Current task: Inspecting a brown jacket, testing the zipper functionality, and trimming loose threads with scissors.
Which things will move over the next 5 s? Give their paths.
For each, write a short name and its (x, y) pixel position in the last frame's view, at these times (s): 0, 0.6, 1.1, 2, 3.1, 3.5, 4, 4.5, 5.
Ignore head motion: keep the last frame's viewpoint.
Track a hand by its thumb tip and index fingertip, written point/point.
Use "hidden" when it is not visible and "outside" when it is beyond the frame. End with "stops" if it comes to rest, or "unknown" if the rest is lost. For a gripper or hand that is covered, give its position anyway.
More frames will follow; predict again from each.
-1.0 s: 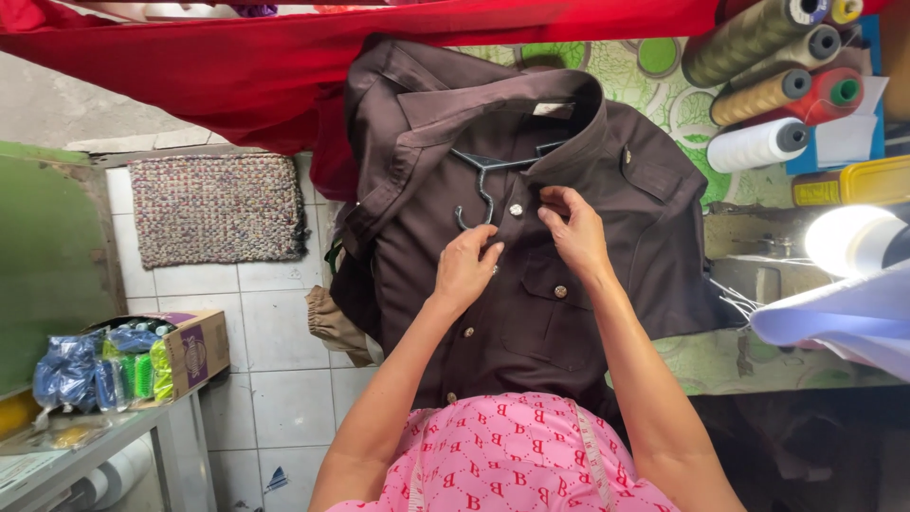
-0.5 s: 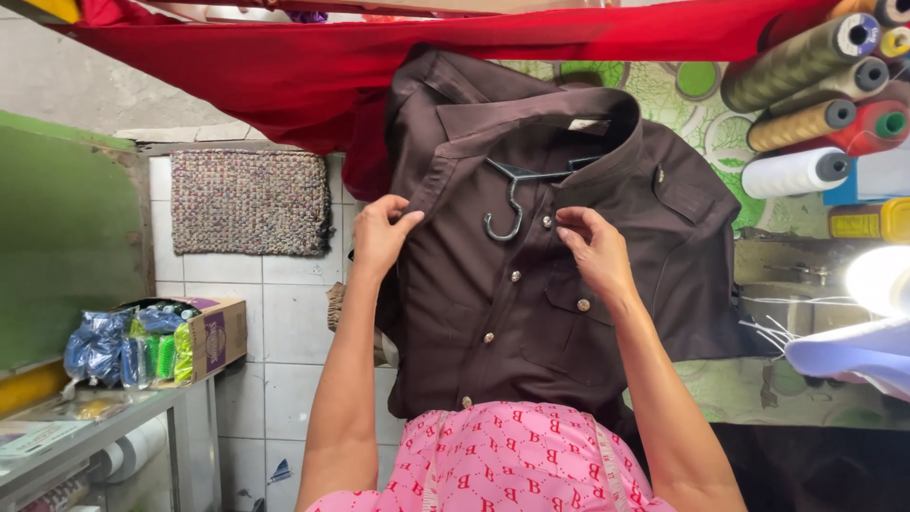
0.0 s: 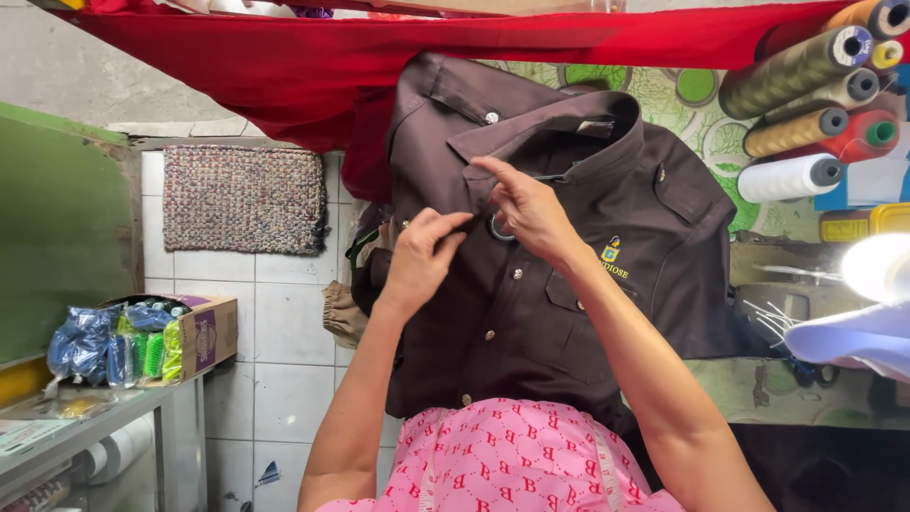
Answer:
left hand: (462, 235)/(471, 216) (479, 260)/(483, 265) (532, 285)/(534, 291) (509, 251)/(511, 253) (528, 258)/(524, 262) (530, 267)/(525, 269) (535, 271)/(527, 275) (527, 292)/(518, 298) (530, 300)/(523, 306)
right hand: (496, 194)/(476, 169) (549, 194)/(555, 193) (597, 191)/(603, 183) (589, 215)/(595, 201) (550, 250)/(546, 244) (558, 242)/(560, 228) (568, 237)/(571, 228) (581, 235)/(589, 224) (589, 233)/(597, 222)

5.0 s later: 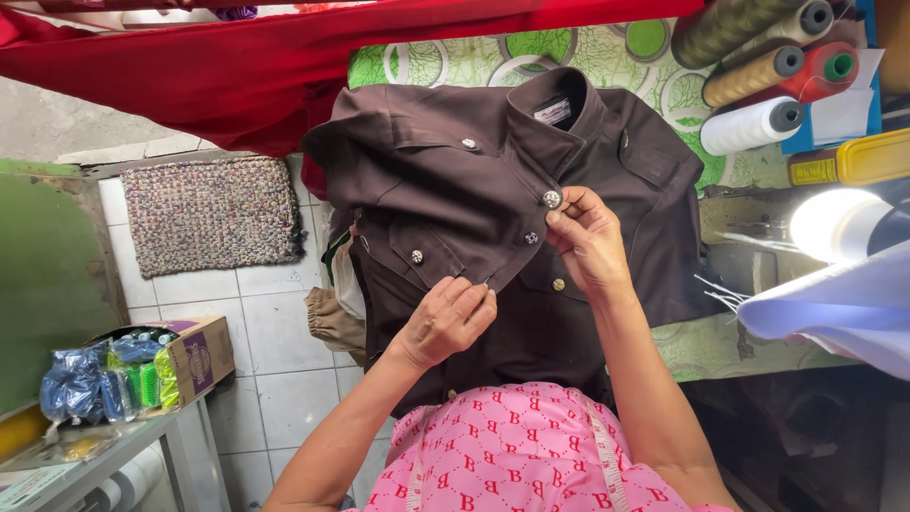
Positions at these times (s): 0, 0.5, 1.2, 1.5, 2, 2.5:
left hand: (493, 294)/(488, 300) (421, 276)/(422, 267) (568, 353)/(572, 356) (583, 367)/(574, 340) (515, 394)/(509, 386) (498, 452)/(492, 433)
right hand: (549, 213)/(557, 200) (551, 200)/(560, 189) (620, 242)/(632, 222) (662, 368)/(658, 358) (614, 429)/(612, 426) (657, 431)/(641, 427)

